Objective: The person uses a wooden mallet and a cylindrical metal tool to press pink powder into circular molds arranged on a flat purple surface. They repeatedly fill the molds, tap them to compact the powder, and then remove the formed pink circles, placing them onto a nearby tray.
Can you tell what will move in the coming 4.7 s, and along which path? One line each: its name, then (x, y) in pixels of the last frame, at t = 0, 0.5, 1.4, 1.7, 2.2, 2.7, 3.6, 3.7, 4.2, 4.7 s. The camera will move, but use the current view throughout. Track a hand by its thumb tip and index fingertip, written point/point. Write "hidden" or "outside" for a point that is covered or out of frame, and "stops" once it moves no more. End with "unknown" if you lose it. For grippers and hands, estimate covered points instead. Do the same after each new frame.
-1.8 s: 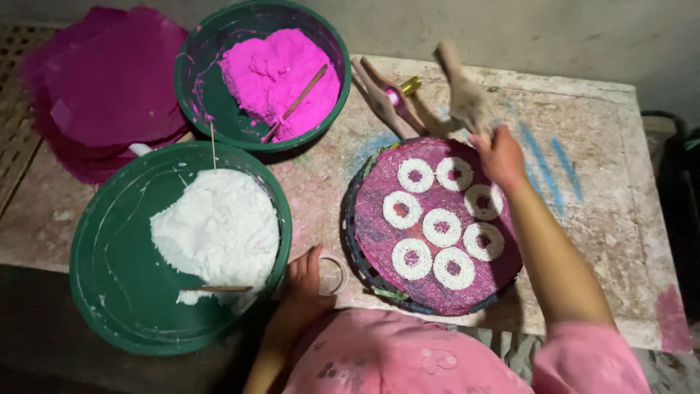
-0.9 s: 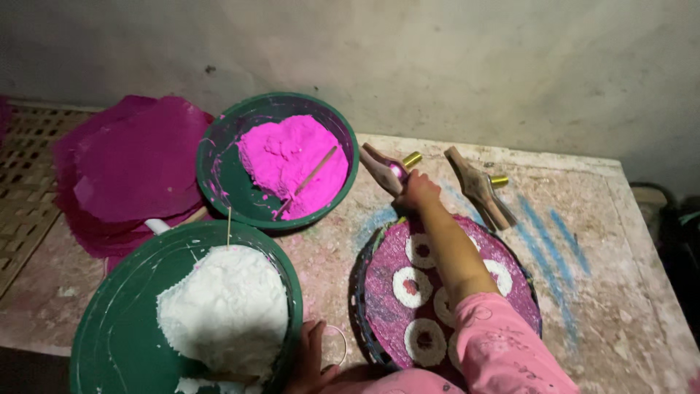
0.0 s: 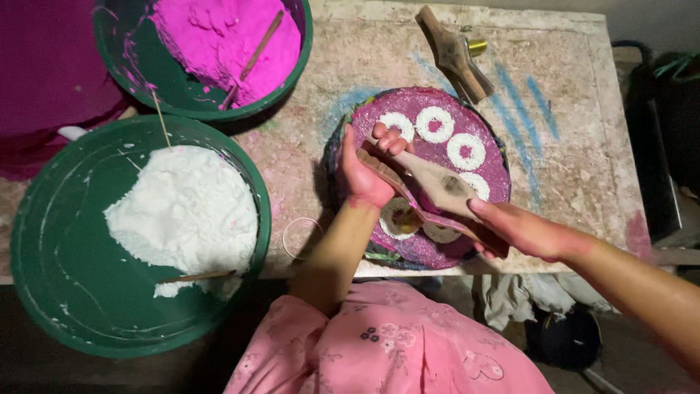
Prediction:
pink-stained wooden press with brass nozzle: (446, 189) (429, 194) (411, 141) (413, 127) (418, 102) (434, 118) (449, 153) (443, 154) (338, 334) (211, 303)
left hand: (345, 124)/(374, 137) (339, 133)/(364, 149) (324, 89)/(347, 106) (323, 63)/(348, 79) (341, 47)/(359, 66) (354, 61)/(371, 76) (364, 81)/(394, 98) (329, 76)/(379, 84) (284, 358)/(319, 340) (136, 347)/(186, 333)
right hand: (474, 200)/(472, 245) (451, 208)/(449, 227) (431, 154)/(433, 169) (438, 141)/(436, 176) (438, 116)/(437, 127) (455, 134)/(453, 163) (464, 167)/(456, 171) (459, 173)/(440, 167) (385, 310)/(361, 234) (323, 283)/(336, 249)

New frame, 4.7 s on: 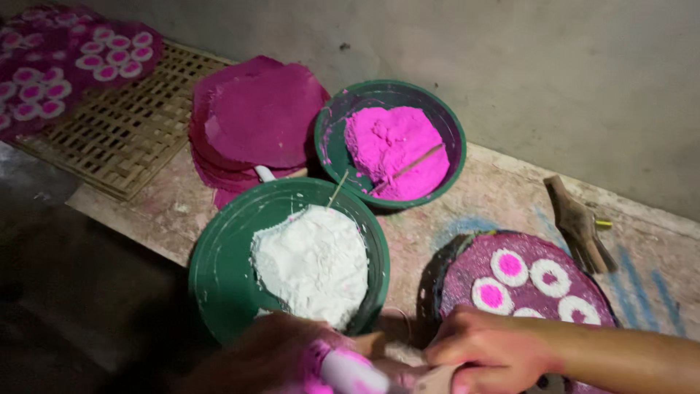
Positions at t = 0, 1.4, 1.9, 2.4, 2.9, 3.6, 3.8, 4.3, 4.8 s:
pink-stained wooden press with brass nozzle: (383, 370) (331, 140) (330, 145) (330, 143) (329, 141) (379, 198) (352, 191) (357, 197) (345, 159)
pink-stained wooden spatula: (409, 167) (426, 163) (410, 179) (416, 189) (446, 204) (429, 194) (423, 180) (410, 199) (385, 206)
left hand: (307, 376)/(329, 382) (346, 146)/(340, 136) (345, 151)/(340, 139) (347, 147)/(338, 134) (345, 146)/(340, 135) (391, 212)/(387, 180) (366, 200)/(360, 169) (370, 212)/(369, 188) (355, 160)/(339, 125)
right hand: outside/(462, 370) (418, 176)/(407, 166) (432, 193)/(423, 186) (434, 199)/(435, 198) (452, 204)/(440, 205) (415, 207)/(401, 192) (455, 193)/(436, 173) (409, 212)/(406, 209) (395, 224)/(385, 200)

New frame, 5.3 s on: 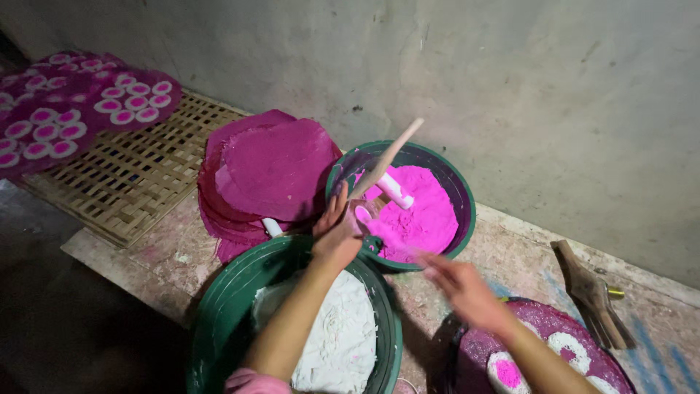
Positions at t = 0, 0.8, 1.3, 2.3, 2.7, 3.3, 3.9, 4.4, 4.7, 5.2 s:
pink-stained wooden press with brass nozzle: (361, 214) (372, 240) (358, 203) outside outside outside outside outside outside outside
purple mesh sheet with dough rounds: (547, 356) (547, 356) (547, 356) (547, 356) (547, 356) (503, 390) outside stops
round black tray with red mesh top: (542, 359) (542, 359) (542, 359) (542, 359) (542, 359) (495, 388) outside stops
pink-stained wooden spatula: (413, 255) (434, 261) (440, 256) (457, 241) stops
left hand: (372, 219)/(345, 175) (377, 242)/(375, 214) (355, 241)/(357, 251) outside outside/(481, 344) (419, 340)/(422, 309) (504, 375)/(539, 359) (471, 335)/(488, 331) (454, 326)/(469, 334) (477, 345)/(499, 347)
right hand: (426, 269)/(417, 250) (426, 266)/(410, 241) (416, 183)/(423, 139) outside outside outside outside outside outside outside

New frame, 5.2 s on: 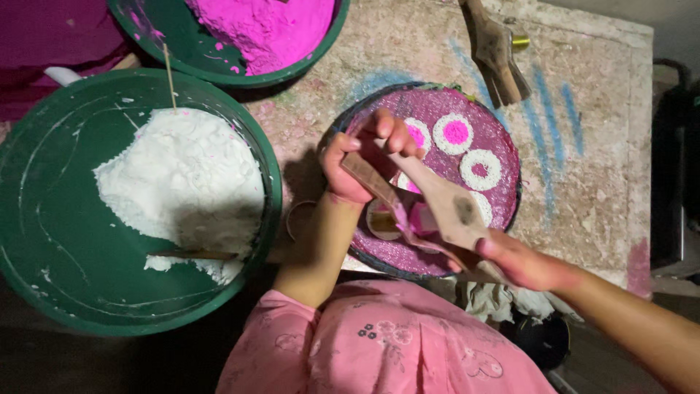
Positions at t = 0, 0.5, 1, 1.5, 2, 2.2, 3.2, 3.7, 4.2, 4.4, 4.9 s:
pink-stained wooden press with brass nozzle: (452, 212) (483, 224) (480, 227) (573, 207) (487, 221) (496, 232) (536, 212) (521, 195) (528, 190) (533, 192) (568, 205)
left hand: (352, 143)/(377, 138) (408, 140)/(424, 147) (399, 133)/(443, 136) (346, 230)/(319, 202) (384, 131)/(432, 119) (414, 136)/(468, 120) (459, 128)/(471, 129) (450, 109)/(459, 121) (458, 131)/(480, 149) (446, 151)/(458, 177) (406, 206)/(412, 173)
right hand: (481, 243)/(449, 257) (505, 255)/(495, 274) (504, 266)/(473, 261) (552, 282)/(519, 234) (529, 264)/(474, 272) (529, 255)/(482, 264) (564, 237)/(519, 256) (536, 218)/(526, 247) (552, 219)/(531, 240) (552, 222)/(527, 238) (554, 243)/(566, 240)

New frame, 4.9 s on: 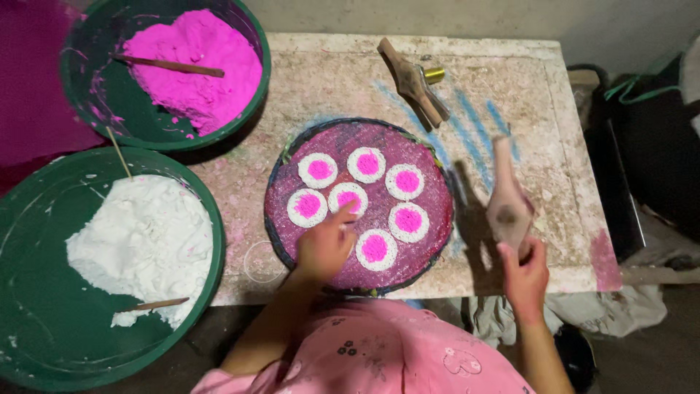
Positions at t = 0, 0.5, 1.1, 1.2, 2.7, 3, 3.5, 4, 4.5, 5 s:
pink-stained wooden press with brass nozzle: (509, 210) (498, 231) (499, 232) stops
purple mesh sheet with dough rounds: (361, 205) (361, 206) (365, 202) (363, 202) (515, 107) (510, 103) stops
round black tray with red mesh top: (360, 207) (359, 208) (357, 194) (357, 194) (357, 194) (357, 194) (355, 187) (356, 183) (363, 190) (361, 188)
left hand: (349, 233)/(351, 202) (283, 223)/(271, 204) (285, 201)/(279, 199) (285, 200)/(279, 197) (464, 72)/(479, 52) (471, 84)/(479, 64) (280, 212)/(245, 194) (306, 230)/(301, 214) (314, 238)/(313, 232) (275, 289)/(274, 278)
right hand: (504, 248)/(520, 244) (488, 242)/(521, 225) (442, 186)/(449, 184) (443, 184)/(449, 183) (593, 84)/(599, 88) (570, 86)/(589, 72) (433, 203)/(449, 169) (413, 214)/(405, 207) (422, 228)/(418, 222) (499, 242)/(524, 229)

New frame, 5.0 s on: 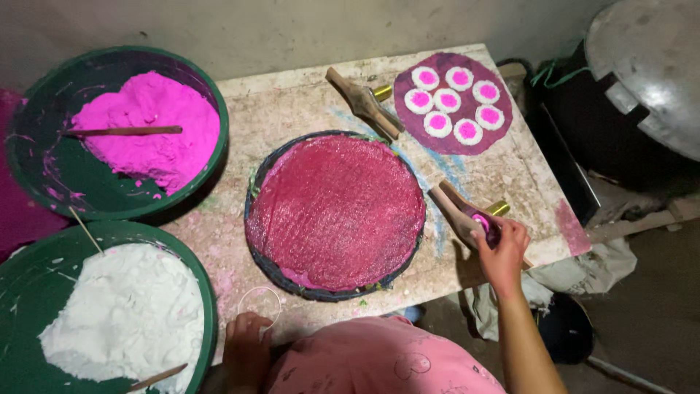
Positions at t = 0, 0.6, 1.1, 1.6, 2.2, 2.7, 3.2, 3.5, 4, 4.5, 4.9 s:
pink-stained wooden press with brass nozzle: (475, 225) (490, 213) (479, 227) (508, 208) (345, 227) (320, 234) (320, 221) (329, 231) (423, 190) (435, 203) (289, 372)
thin white ring mold: (259, 308) (322, 250) (322, 245) (324, 253) (324, 253) (324, 253) (324, 253) (324, 253) (324, 250) (289, 219) (249, 238)
left hand: (271, 331)/(267, 320) (316, 276)/(316, 270) (312, 273)/(314, 269) (310, 249)/(307, 226) (248, 193)/(272, 200) (228, 205)/(254, 214) (233, 185)/(255, 198) (247, 199)/(266, 212) (346, 269)/(305, 217) (316, 235)/(269, 183) (290, 368)/(300, 339)
right hand: (474, 233)/(492, 216) (383, 123)/(395, 104) (490, 272)/(520, 237) (505, 249)/(522, 246) (388, 226)/(404, 264) (352, 241)/(373, 260) (350, 231)/(362, 225) (357, 235)/(369, 243) (468, 209)/(450, 233) (464, 238)/(445, 249) (337, 324)/(321, 283)

